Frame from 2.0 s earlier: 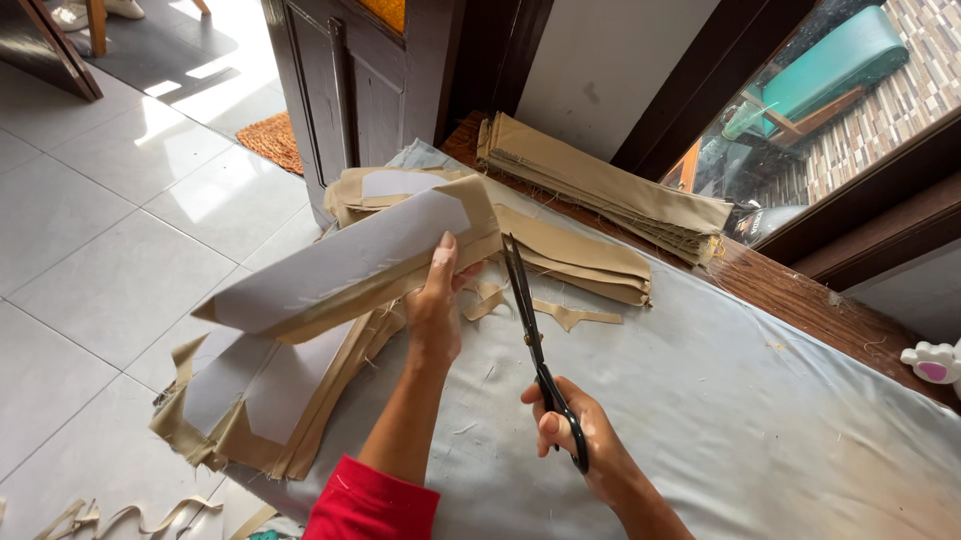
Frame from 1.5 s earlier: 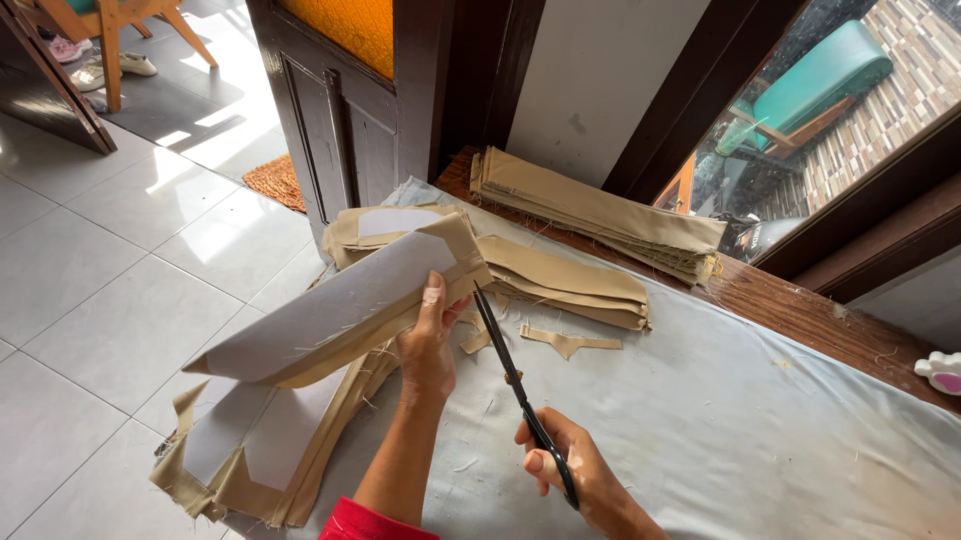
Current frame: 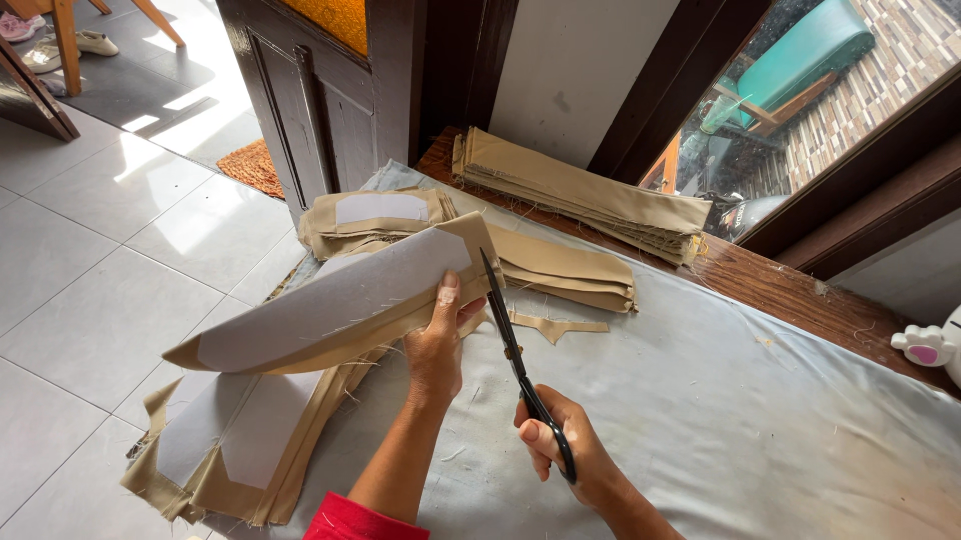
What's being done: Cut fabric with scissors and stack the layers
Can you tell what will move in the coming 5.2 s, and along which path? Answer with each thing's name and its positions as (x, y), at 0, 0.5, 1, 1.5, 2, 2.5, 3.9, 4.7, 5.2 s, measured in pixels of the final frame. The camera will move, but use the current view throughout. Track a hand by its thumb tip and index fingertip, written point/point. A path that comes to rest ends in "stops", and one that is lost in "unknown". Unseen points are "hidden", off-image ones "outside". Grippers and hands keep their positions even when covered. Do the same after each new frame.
tan fabric piece with white interfacing: (342, 305) (346, 303) (343, 306) (359, 304) (360, 306) (359, 307) (349, 300) (361, 301) (364, 299)
left hand: (455, 287)/(447, 270) (453, 286)/(446, 270) (452, 287)/(448, 274) (471, 293)/(466, 277) (473, 294)/(468, 277) (468, 292)/(461, 274) (459, 289)/(456, 271) (456, 308)/(459, 288) (457, 307)/(460, 291)
right hand: (521, 432)/(523, 437) (520, 430)/(522, 437) (512, 429)/(529, 442) (521, 423)/(533, 440) (519, 423)/(533, 442) (516, 425)/(527, 441) (525, 442)/(538, 452) (527, 432)/(544, 442) (529, 430)/(550, 442)

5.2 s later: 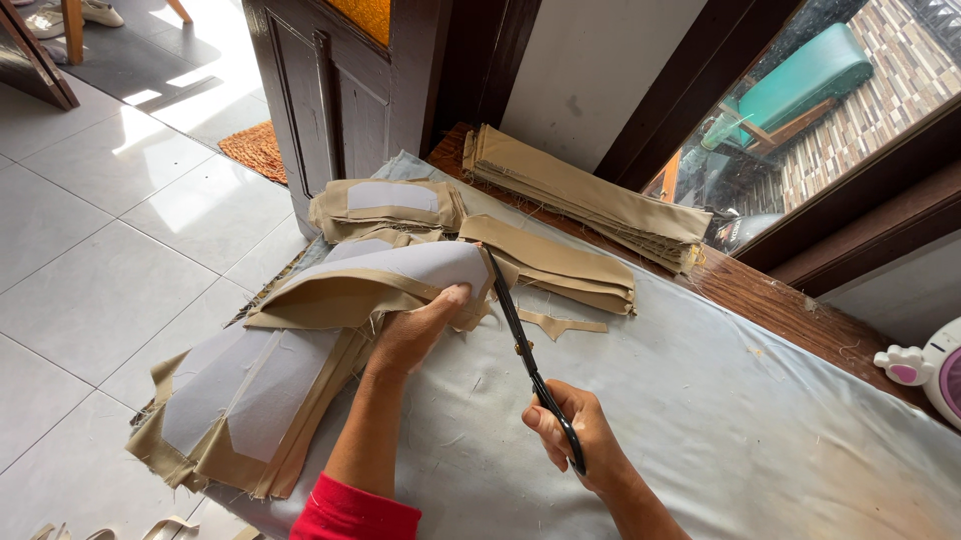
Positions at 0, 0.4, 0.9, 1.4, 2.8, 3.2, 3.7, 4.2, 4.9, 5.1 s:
black tailor scissors: (527, 355) (525, 357) (524, 357) (528, 360) (572, 386) (571, 385) (574, 389) (579, 389) (597, 323) (542, 256)
tan fabric piece with white interfacing: (372, 283) (372, 284) (370, 284) (371, 286) (367, 272) (366, 272) (364, 273) (367, 274) (392, 277) (418, 280)
left hand: (463, 297)/(466, 282) (464, 298)/(464, 279) (462, 297)/(463, 280) (459, 302)/(466, 305) (452, 301)/(462, 301) (451, 303)/(464, 296) (452, 305)/(469, 299) (457, 305)/(465, 306) (473, 306)/(493, 303) (500, 319)/(510, 312)
right hand: (526, 421)/(545, 435) (525, 423)/(542, 435) (524, 424)/(539, 436) (532, 429)/(546, 441) (590, 453)/(613, 459) (587, 454)/(609, 459) (590, 458)/(615, 461) (596, 455)/(618, 462) (594, 387)/(583, 391) (530, 318)/(532, 329)

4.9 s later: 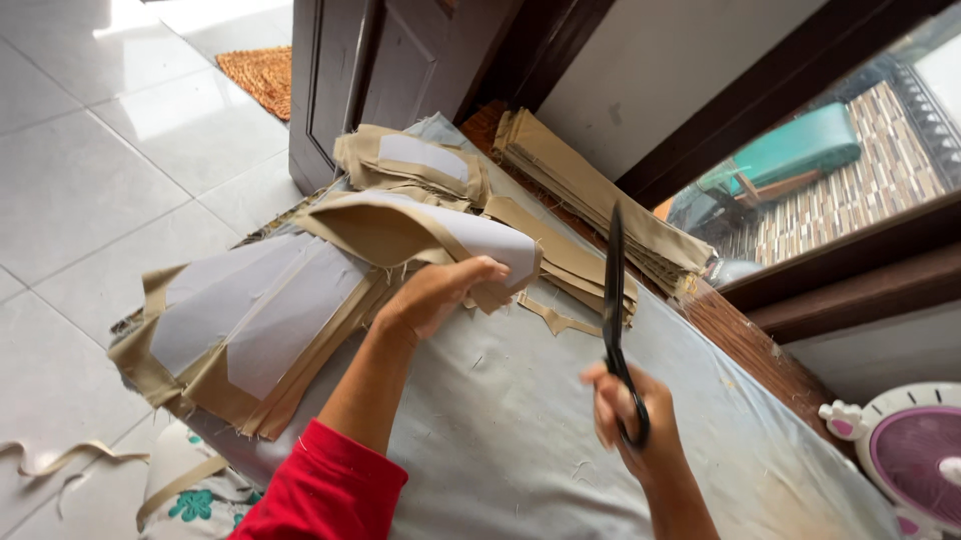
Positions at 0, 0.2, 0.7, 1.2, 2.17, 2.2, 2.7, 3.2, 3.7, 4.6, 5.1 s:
black tailor scissors: (613, 327) (576, 250) (683, 274) (708, 253) (614, 264) (623, 263) (674, 252) (552, 337) (513, 343) stops
tan fabric piece with white interfacing: (425, 235) (448, 245) (541, 280) (566, 313) (504, 234) (510, 241) (523, 259) (431, 227) (441, 231) stops
left hand: (504, 283)/(518, 285) (525, 303)/(531, 299) (442, 259)/(438, 190) (500, 364)/(514, 360) (532, 278)/(486, 229) (533, 280)/(488, 232) (537, 300)/(554, 307) (467, 251)/(486, 233) (490, 257)/(480, 244) (491, 259)/(480, 248) (494, 259)/(495, 253)
right hand: (598, 387)/(583, 389) (551, 308)/(549, 319) (653, 330)/(657, 342) (666, 313)/(674, 311) (578, 315)/(548, 323) (579, 314)/(558, 323) (604, 316)/(613, 327) (533, 398)/(507, 389) (496, 407)/(473, 418) (487, 397)/(472, 422) (485, 395)/(473, 423)

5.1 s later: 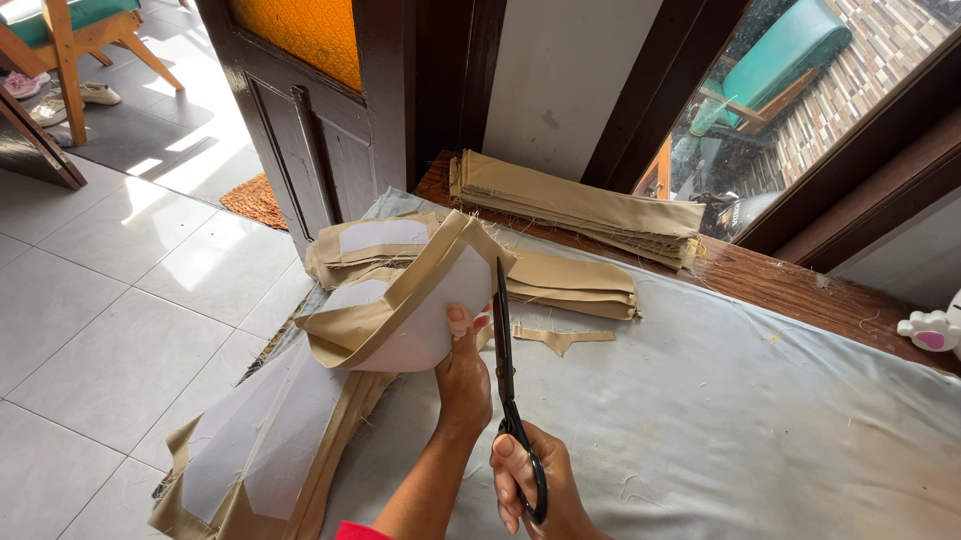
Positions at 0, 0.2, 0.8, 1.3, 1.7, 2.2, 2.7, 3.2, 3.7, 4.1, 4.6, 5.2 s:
black tailor scissors: (506, 384) (507, 387) (517, 370) (524, 364) (527, 366) (532, 362) (539, 354) (536, 357) (542, 358) (559, 388) stops
tan fabric piece with white interfacing: (405, 307) (406, 309) (399, 313) (402, 312) (402, 313) (413, 316) (419, 313) (418, 314) (418, 308) (359, 284) stops
left hand: (456, 317)/(465, 305) (455, 318)/(458, 304) (448, 304)/(437, 284) (454, 304)/(452, 283) (456, 307)/(452, 283) (470, 314)/(458, 286) (481, 318)/(468, 290) (482, 318)/(467, 290) (474, 316)/(480, 311) (417, 300)/(420, 295) (421, 298)/(433, 290) (421, 299)/(430, 288)
right hand: (498, 445)/(499, 475) (495, 447)/(499, 480) (523, 440)/(521, 452) (532, 425)/(534, 446) (530, 430)/(539, 451) (535, 425)/(541, 444) (540, 419)/(547, 438) (537, 418)/(546, 440) (541, 415)/(550, 441) (588, 452)/(593, 458) (577, 452)/(599, 461) (575, 452)/(600, 462)

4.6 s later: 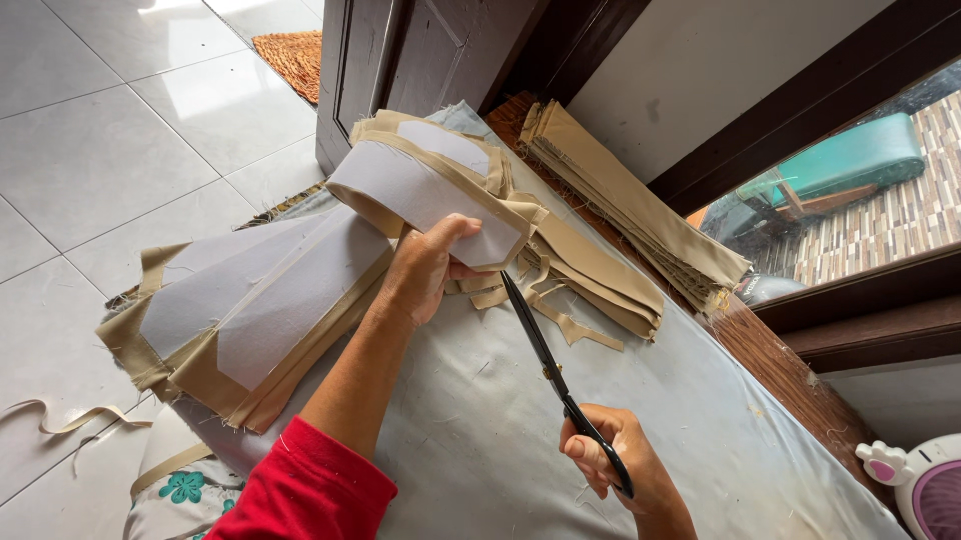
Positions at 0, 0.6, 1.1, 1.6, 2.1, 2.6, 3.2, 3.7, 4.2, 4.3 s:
black tailor scissors: (556, 380) (556, 378) (555, 379) (555, 379) (554, 379) (671, 451) (677, 463) (682, 475) stops
tan fabric piece with white interfacing: (420, 185) (421, 185) (422, 184) (423, 185) (423, 184) (508, 248) (545, 324) (547, 264) (537, 305) (532, 308)
left hand: (478, 232)/(487, 229) (478, 233)/(487, 226) (480, 235)/(489, 235) (480, 234)/(492, 237) (479, 234)/(491, 237) (526, 321)/(534, 322) (543, 340)/(564, 305) (497, 226)/(491, 218) (499, 227)/(509, 249) (510, 226)/(508, 238)
right hand: (564, 451)/(575, 466) (561, 449)/(576, 467) (563, 452)/(575, 467) (560, 450)/(572, 467) (557, 450)/(574, 467) (662, 519)/(689, 525) (563, 376)/(572, 323) (579, 255)/(572, 251) (540, 267)/(543, 277) (524, 271)/(527, 279)

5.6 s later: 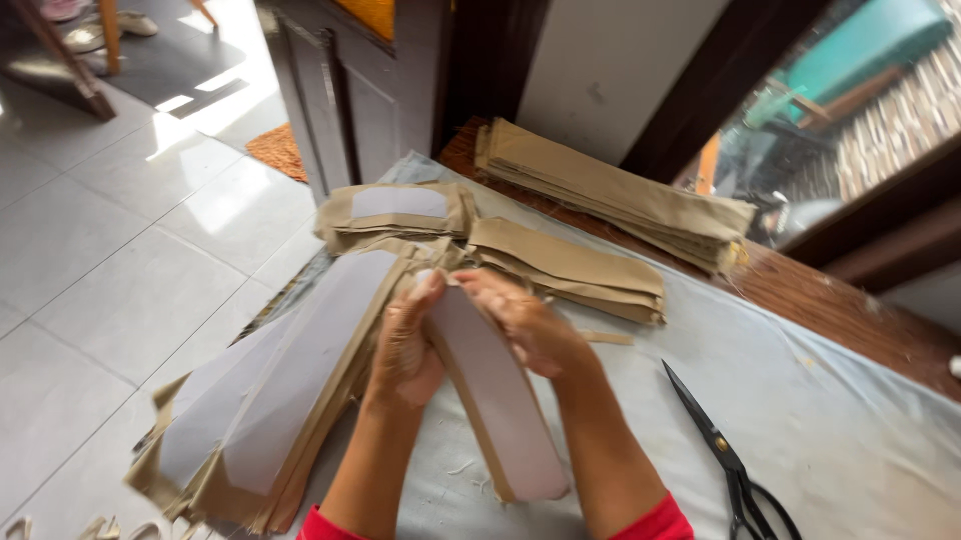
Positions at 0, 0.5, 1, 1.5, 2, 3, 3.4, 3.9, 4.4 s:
tan fabric piece with white interfacing: (493, 382) (501, 368) (502, 368) (509, 388) (486, 396) (488, 338) (482, 336) (450, 295) (400, 287)
left hand: (438, 285)/(441, 291) (456, 315)/(451, 307) (469, 291)/(458, 290) (481, 322)/(467, 275) (438, 303)/(442, 272) (483, 303)/(485, 287) (479, 299)/(482, 288) (378, 294)/(382, 253) (481, 332)/(490, 289)
right hand: (477, 292)/(456, 280) (481, 283)/(476, 286) (494, 307)/(480, 291) (483, 317)/(471, 296) (464, 338)/(457, 334) (495, 312)/(495, 306) (492, 316)/(495, 314) (517, 320)/(523, 320) (527, 323)/(527, 321)

